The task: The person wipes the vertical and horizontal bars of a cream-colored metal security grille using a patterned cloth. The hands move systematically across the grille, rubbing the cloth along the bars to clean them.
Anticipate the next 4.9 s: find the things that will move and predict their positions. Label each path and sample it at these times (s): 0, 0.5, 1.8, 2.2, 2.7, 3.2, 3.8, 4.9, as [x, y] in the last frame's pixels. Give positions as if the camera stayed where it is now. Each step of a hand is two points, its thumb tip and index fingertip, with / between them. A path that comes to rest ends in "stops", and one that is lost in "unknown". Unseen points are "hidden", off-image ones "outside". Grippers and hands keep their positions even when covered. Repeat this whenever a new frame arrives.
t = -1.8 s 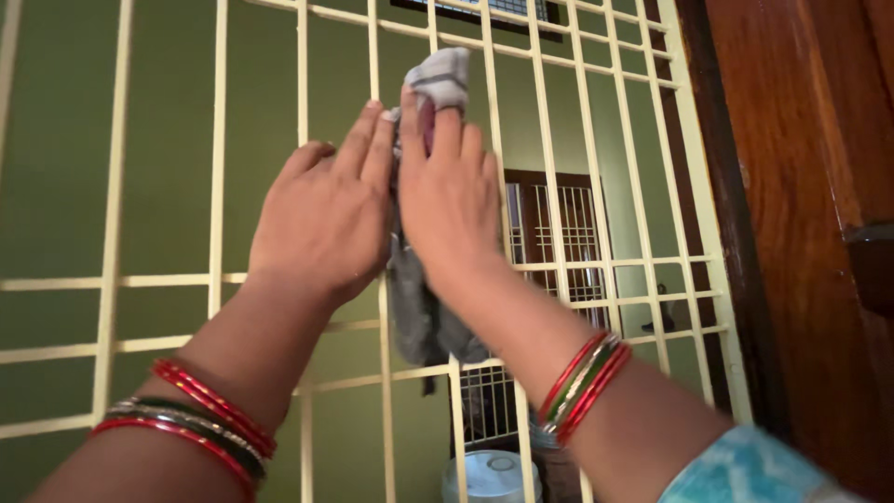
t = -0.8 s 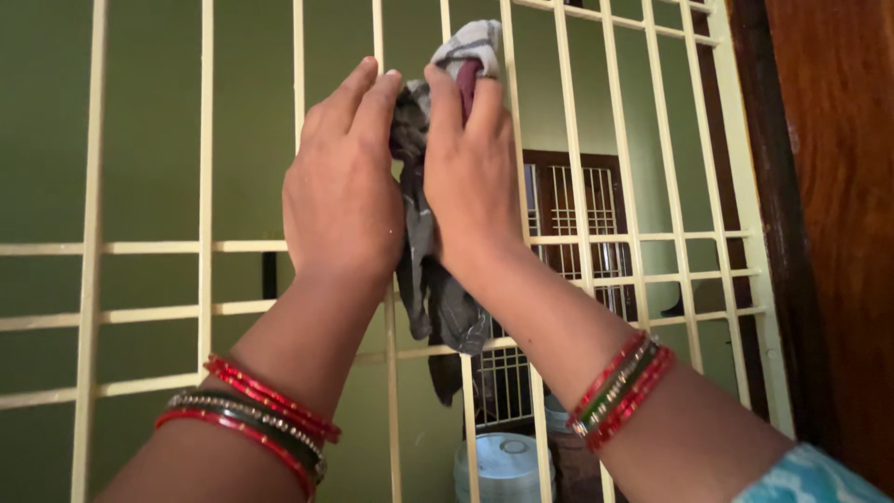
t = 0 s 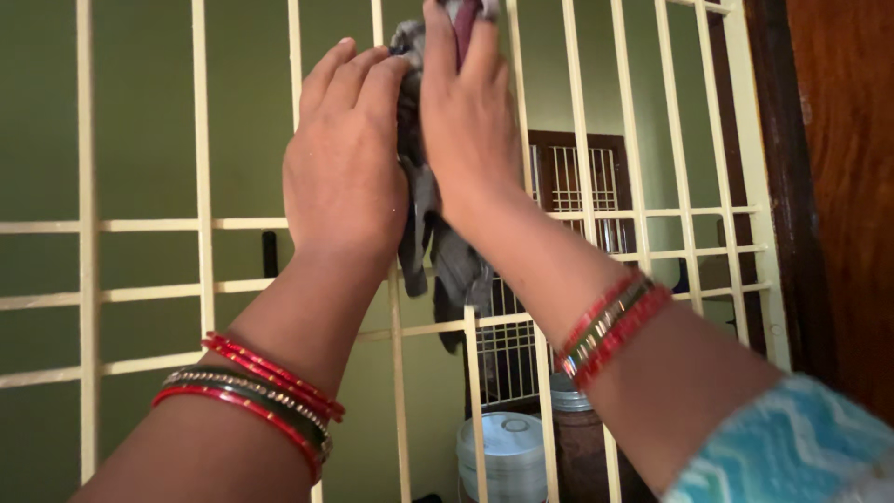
gray, white and maroon checked cloth: [426, 168] [421, 183] [484, 191] [487, 199] [469, 201] [460, 173] [558, 159] [502, 183]
left hand: [370, 131]/[395, 63] [371, 127]/[383, 55] [372, 146]/[382, 75] [368, 141]/[369, 94] [393, 144]/[406, 75] [426, 135]/[408, 63] [525, 93]/[489, 14] [445, 87]/[427, 25]
right hand: [445, 79]/outside [446, 113]/[438, 38] [540, 92]/[538, 54] [544, 115]/[548, 98] [518, 141]/[509, 72] [480, 96]/[487, 25] [540, 126]/[539, 57] [510, 82]/[494, 1]

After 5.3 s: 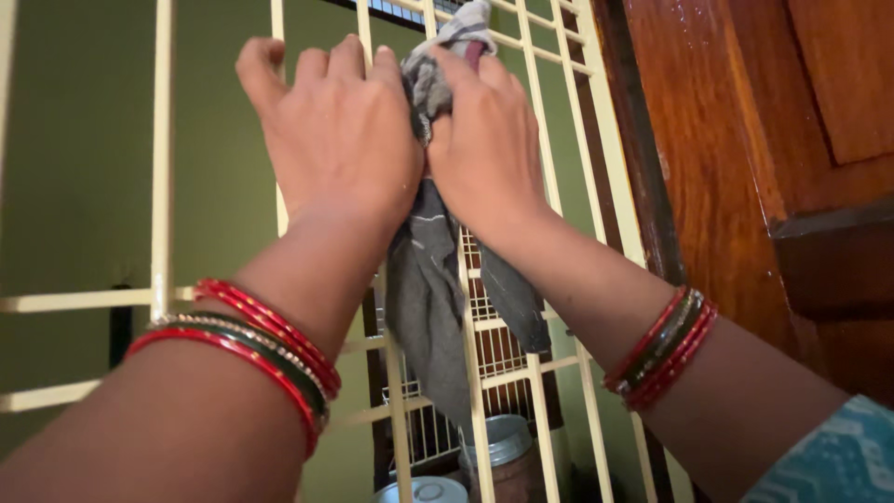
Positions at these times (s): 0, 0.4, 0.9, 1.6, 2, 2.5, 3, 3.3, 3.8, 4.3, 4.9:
gray, white and maroon checked cloth: [439, 217] [456, 208] [455, 226] [464, 243] [522, 239] [510, 242] [504, 262] [494, 280] [495, 302] [504, 304] [528, 276]
left hand: [380, 93]/[376, 59] [420, 128]/[445, 56] [410, 130]/[401, 53] [437, 146]/[400, 77] [466, 153]/[423, 67] [434, 128]/[400, 120] [427, 132]/[396, 97] [430, 137]/[396, 100] [446, 156]/[400, 112] [445, 157]/[405, 113] [476, 183]/[407, 104]
right hand: [451, 120]/[444, 45] [481, 131]/[491, 98] [474, 135]/[480, 106] [512, 150]/[504, 135] [510, 153]/[532, 124] [491, 141]/[515, 126] [492, 161]/[509, 143] [486, 180]/[504, 163] [496, 208]/[510, 180] [497, 212]/[513, 181] [550, 213]/[570, 111]

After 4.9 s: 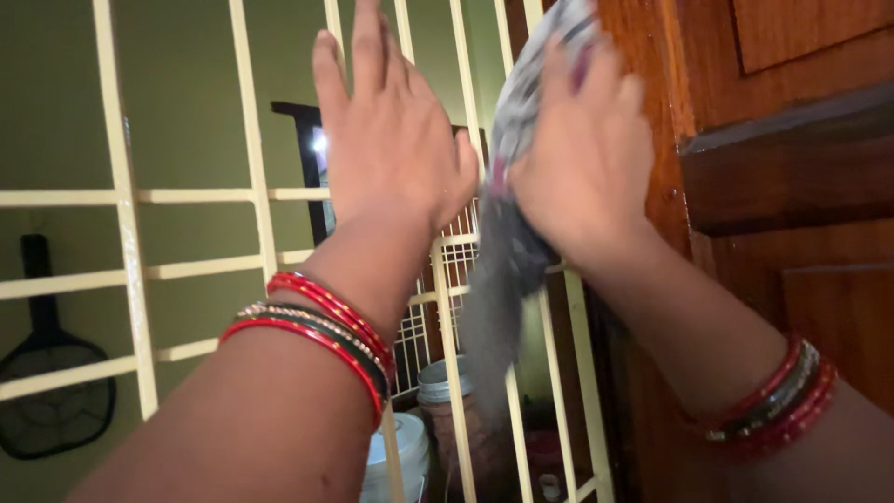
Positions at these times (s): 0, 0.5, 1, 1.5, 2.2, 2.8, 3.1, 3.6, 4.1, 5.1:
gray, white and maroon checked cloth: [508, 224] [555, 298] [559, 292] [551, 296] [546, 292] [544, 288] [534, 289] [539, 301] stops
left hand: [459, 131]/[386, 43] [467, 164]/[420, 68] [477, 154]/[431, 202] [483, 155]/[427, 193] [478, 160]/[435, 200] [475, 154]/[423, 181] [472, 156]/[426, 191] [475, 163]/[432, 189] [479, 162]/[434, 192] [472, 169]/[432, 176]
right hand: [530, 162]/[553, 56] [523, 225]/[506, 174] [534, 219]/[509, 151] [530, 224]/[513, 166] [504, 202]/[511, 179] [521, 186]/[510, 166] [511, 183]/[508, 167] [509, 195]/[505, 174] [514, 199]/[508, 189] [522, 217]/[494, 162]

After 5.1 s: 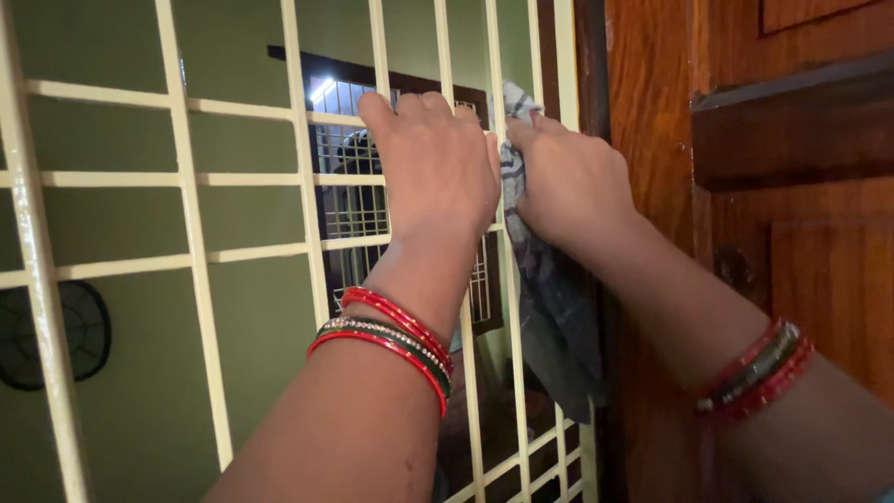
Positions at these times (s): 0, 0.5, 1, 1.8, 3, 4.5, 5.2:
gray, white and maroon checked cloth: [545, 265] [540, 285] [529, 280] [523, 286] [523, 282] [517, 270] [511, 282]
left hand: [487, 130]/[447, 136] [461, 145]/[456, 135] [477, 132]/[458, 99] [454, 137]/[443, 116] [461, 133]/[457, 119] [456, 145]/[459, 121] [460, 135]/[458, 83]
right hand: [532, 180]/[509, 124] [536, 198]/[511, 138] [494, 192]/[492, 156] [520, 196]/[477, 147] [508, 193]/[473, 148] [484, 188]/[481, 146] [495, 188]/[474, 147]

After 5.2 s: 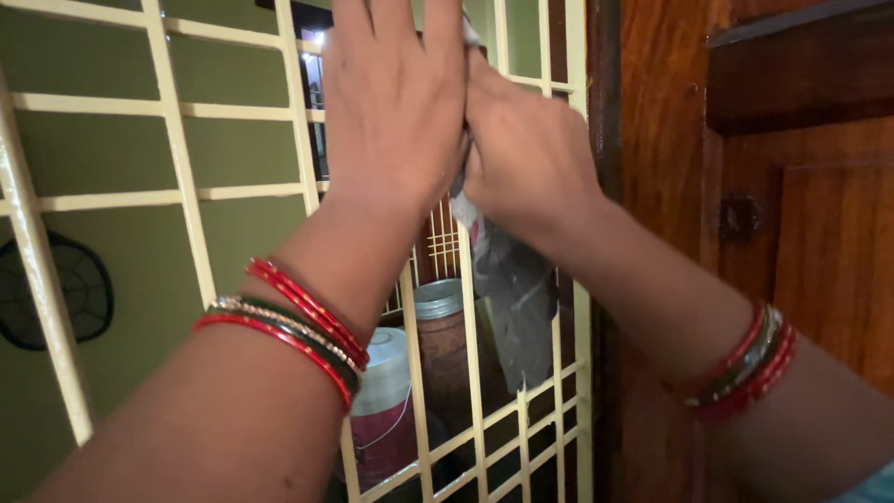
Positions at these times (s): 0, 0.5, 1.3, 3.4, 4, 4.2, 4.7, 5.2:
gray, white and maroon checked cloth: [500, 238] [510, 230] [500, 236] [485, 215] [455, 229] [454, 205] [433, 206] [432, 204]
left hand: [441, 65]/outside [406, 75]/[388, 52] [421, 79]/[425, 3] [355, 45]/[356, 43] [359, 35]/[333, 9] [357, 32]/outside [313, 42]/outside [311, 53]/outside
right hand: [483, 130]/[458, 81] [489, 131]/[433, 63] [469, 147]/[451, 76] [435, 110]/[391, 69] [428, 126]/[396, 82] [421, 103]/[379, 51] [408, 108]/[347, 14] [359, 88]/[334, 47]

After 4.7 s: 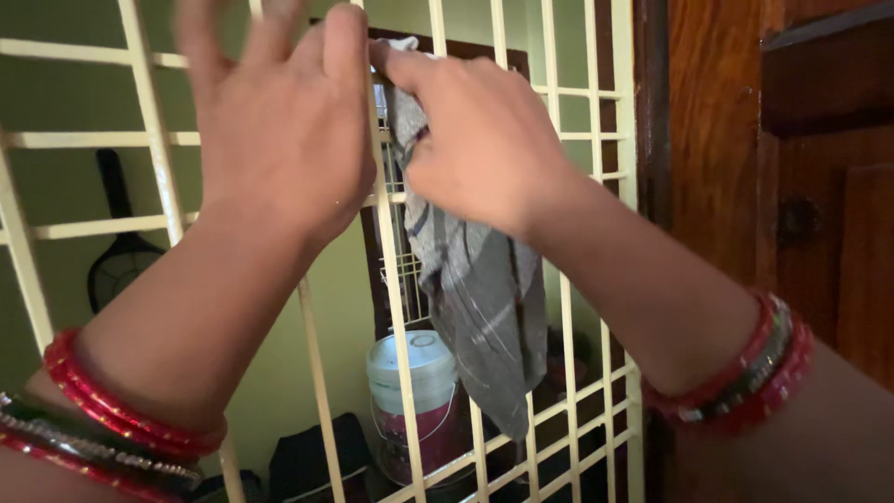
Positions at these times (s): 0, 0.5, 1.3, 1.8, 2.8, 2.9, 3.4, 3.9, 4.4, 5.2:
gray, white and maroon checked cloth: [464, 240] [463, 239] [461, 255] [425, 236] [351, 285] [334, 280] [328, 238] [322, 267] [326, 239] [306, 254]
left hand: [347, 86]/[348, 46] [347, 95]/[313, 30] [377, 81]/[350, 37] [377, 96]/[309, 95] [375, 161]/[347, 68] [371, 161]/[347, 88] [335, 73]/[333, 58] [324, 86]/[318, 58] [290, 40]/[236, 41] [281, 65]/[247, 50]
right hand: [439, 144]/[382, 55] [391, 126]/[369, 88] [412, 127]/[366, 55] [389, 78]/[384, 33] [337, 48]/outside [325, 41]/[333, 15] [331, 17]/outside [304, 52]/outside [280, 59]/[334, 61] [304, 58]/[339, 91]

